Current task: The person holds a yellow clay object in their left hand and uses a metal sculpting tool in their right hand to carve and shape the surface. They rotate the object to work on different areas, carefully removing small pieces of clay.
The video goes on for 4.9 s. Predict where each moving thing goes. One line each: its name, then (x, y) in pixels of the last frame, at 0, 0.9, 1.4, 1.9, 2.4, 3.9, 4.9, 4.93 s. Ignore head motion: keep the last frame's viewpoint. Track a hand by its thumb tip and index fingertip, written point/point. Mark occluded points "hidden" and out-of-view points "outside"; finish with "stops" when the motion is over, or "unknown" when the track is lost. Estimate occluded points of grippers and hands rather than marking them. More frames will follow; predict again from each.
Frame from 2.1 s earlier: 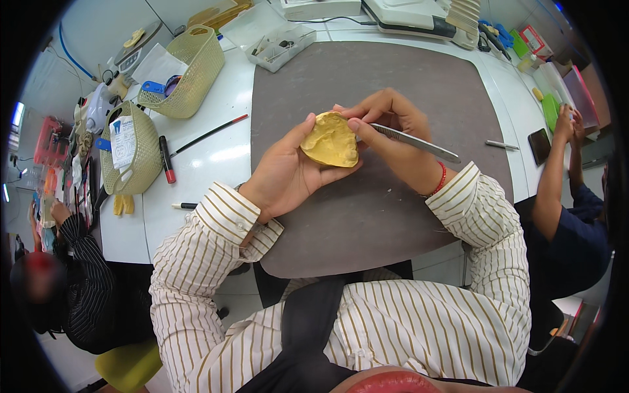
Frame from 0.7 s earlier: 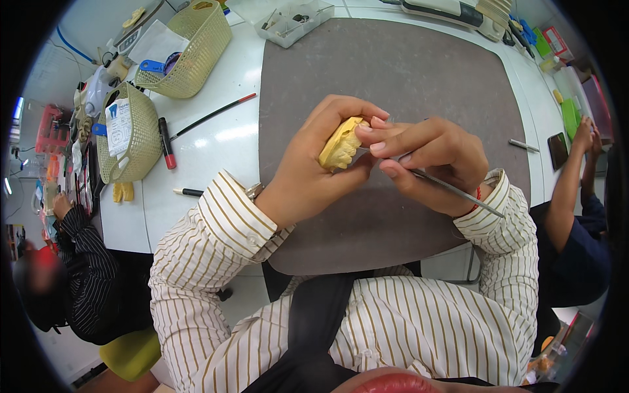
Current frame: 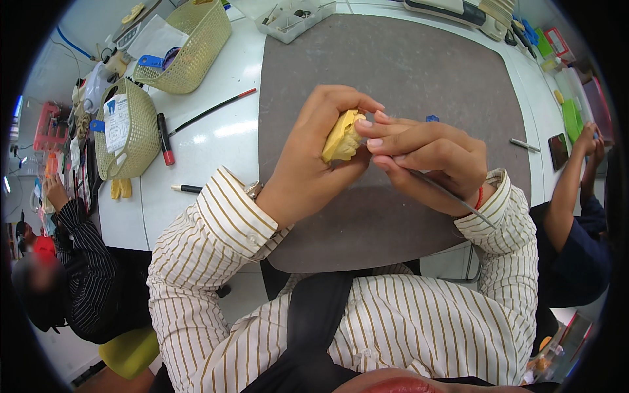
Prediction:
metal scalpel: (432, 184) (436, 175) (434, 174) (439, 170) (432, 173) (446, 144) (438, 151) (439, 150)
right hand: (386, 161)/(396, 160) (381, 158)/(406, 160) (378, 157)/(402, 159) (381, 153)/(403, 156) (377, 155)/(400, 157) (404, 134)/(416, 114) (384, 131)/(387, 122) (384, 131)/(387, 122)

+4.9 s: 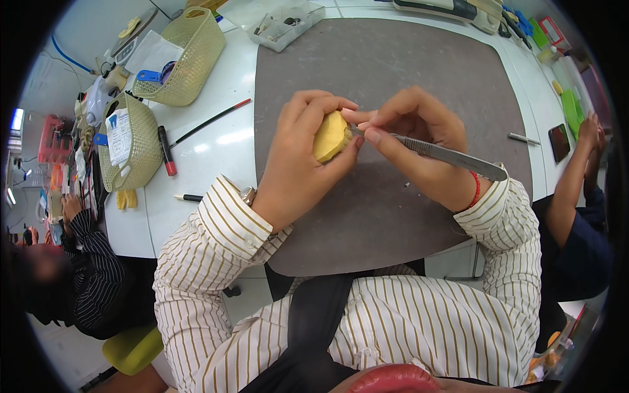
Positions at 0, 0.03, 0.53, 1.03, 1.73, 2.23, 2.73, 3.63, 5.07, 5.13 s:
yellow dental model: (331, 137) (332, 136) (343, 142) (340, 142) (340, 146) (337, 154) stops
metal scalpel: (429, 150) (429, 150) (430, 159) (433, 150) (424, 179) (416, 202) (416, 203) (422, 194) stops
left hand: (352, 140)/(348, 109) (350, 139)/(347, 107) (352, 149)/(350, 104) (357, 152)/(346, 112) (365, 165)/(340, 123) (362, 169)/(342, 132) stops
right hand: (374, 134)/(375, 125) (374, 134)/(375, 124) (375, 138)/(374, 132) (380, 133)/(383, 121) (364, 162)/(376, 153) (365, 174)/(379, 168) (365, 171)/(380, 170) (366, 178)/(375, 165) (362, 176)/(365, 158) (362, 179)/(365, 159)

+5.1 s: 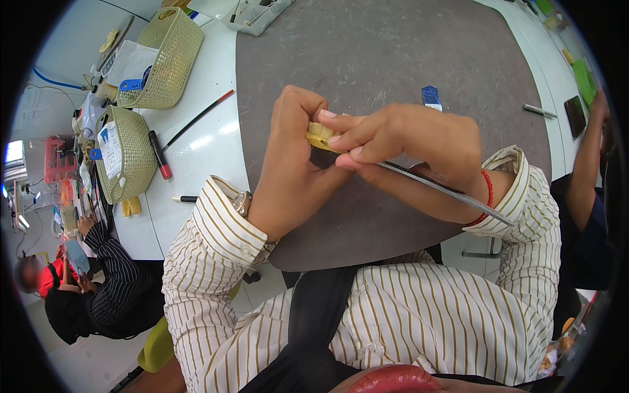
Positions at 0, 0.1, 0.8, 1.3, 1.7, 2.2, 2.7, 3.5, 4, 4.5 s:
yellow dental model: (323, 138) (323, 137) (325, 137) (324, 135) (325, 137) (327, 139) (325, 139) (326, 138) (338, 139) (329, 130)
metal scalpel: (421, 179) (423, 179) (428, 176) (426, 184) (415, 197) (429, 188) (418, 197) (429, 179) (427, 127) (419, 134)
left hand: (356, 154)/(324, 116) (358, 155)/(324, 116) (358, 156)/(326, 115) (356, 151)/(327, 113) (353, 151)/(326, 115) (358, 154)/(329, 118) (354, 152)/(327, 117) (355, 154)/(326, 116) (369, 156)/(352, 94) (360, 149)/(336, 77)
right hand: (353, 165)/(352, 145) (353, 168)/(352, 147) (359, 164)/(367, 152) (362, 156)/(375, 156) (353, 160)/(360, 148) (364, 164)/(374, 163) (355, 161)/(356, 145) (363, 162)/(373, 153) (370, 102)/(378, 95) (356, 101)/(381, 92)

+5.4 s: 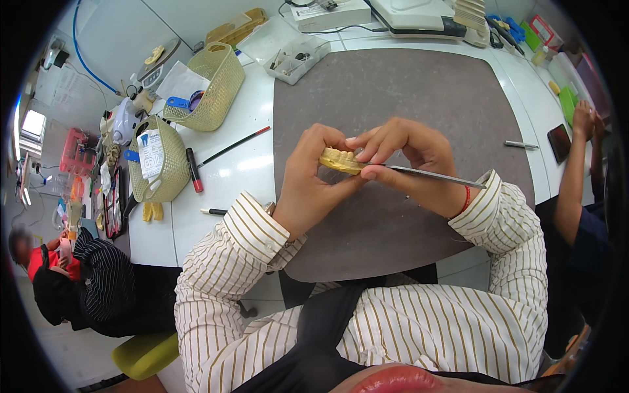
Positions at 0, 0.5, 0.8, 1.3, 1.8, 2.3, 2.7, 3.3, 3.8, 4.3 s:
yellow dental model: (341, 161) (336, 156) (337, 159) (337, 160) (330, 152) (334, 158) (333, 162) (335, 161) (337, 162) (338, 166)
metal scalpel: (418, 172) (416, 165) (417, 161) (416, 153) (418, 135) (416, 157) (416, 176) (412, 182) (411, 195) (417, 189)
left hand: (365, 175)/(345, 149) (364, 171)/(330, 119) (370, 174)/(334, 136) (362, 176)/(330, 137) (322, 134)/(346, 122) (360, 165)/(360, 137) (360, 171)/(360, 139) (356, 168)/(358, 138) (357, 169)/(359, 138) (360, 171)/(356, 139)
right hand: (366, 175)/(376, 165) (369, 172)/(377, 163) (371, 166)/(378, 157) (374, 156)/(378, 149) (380, 130)/(380, 126) (375, 161)/(381, 147) (366, 175)/(376, 164) (370, 178)/(380, 169) (369, 181)/(373, 175) (372, 179)/(387, 177)

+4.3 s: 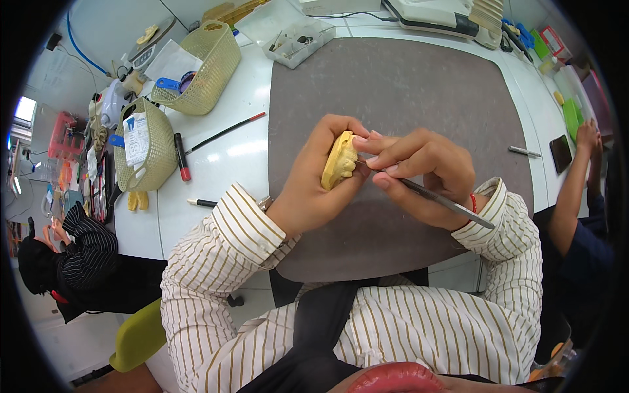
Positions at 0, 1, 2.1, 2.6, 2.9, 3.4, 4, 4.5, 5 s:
metal scalpel: (427, 193) (426, 196) (432, 175) (437, 171) (436, 176) (430, 172) (433, 179) (431, 183) (429, 194)
left hand: (363, 167)/(362, 131) (353, 166)/(357, 128) (357, 163)/(365, 138) (365, 167)/(364, 130) (358, 162)/(362, 128) (367, 161)/(362, 125) (366, 165)/(359, 120) (369, 182)/(363, 127) (375, 189)/(366, 133)
right hand: (378, 177)/(396, 177) (377, 175)/(384, 176) (395, 158)/(408, 146) (390, 153)/(401, 142) (386, 160)/(397, 152) (381, 162)/(389, 153) (379, 167)/(389, 159) (382, 180)/(393, 169) (385, 187)/(396, 179)

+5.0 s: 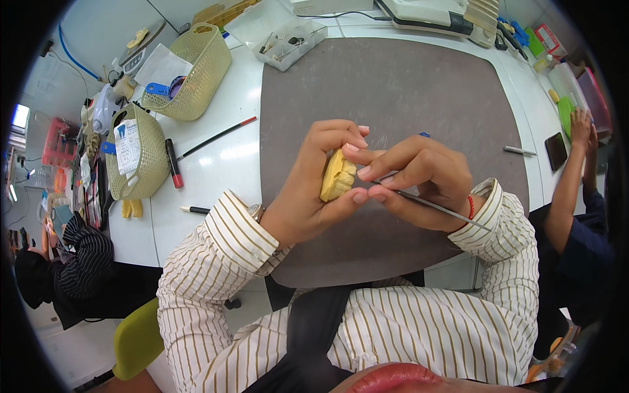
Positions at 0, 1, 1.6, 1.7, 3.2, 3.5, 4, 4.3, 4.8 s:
yellow dental model: (338, 176) (340, 178) (317, 135) (312, 131) (347, 99) (345, 100) (336, 89) (337, 90) (332, 87)
metal scalpel: (423, 201) (424, 200) (421, 114) (417, 114) (393, 67) (393, 69) (399, 64) (395, 67) (401, 75)
left hand: (368, 196)/(358, 140) (369, 217)/(358, 137) (351, 147)/(338, 105) (348, 141)/(335, 102) (353, 69)/(357, 78) (353, 71)/(358, 79) (323, 57)/(358, 69) (322, 62)/(354, 67) (313, 60)/(346, 64)
right hand: (378, 194)/(389, 187) (379, 197)/(393, 189) (381, 86)/(388, 86) (377, 85)/(383, 84) (359, 63)/(363, 65) (358, 63)/(362, 66) (356, 46)/(357, 49) (352, 48)/(352, 52) (349, 51)/(353, 54)

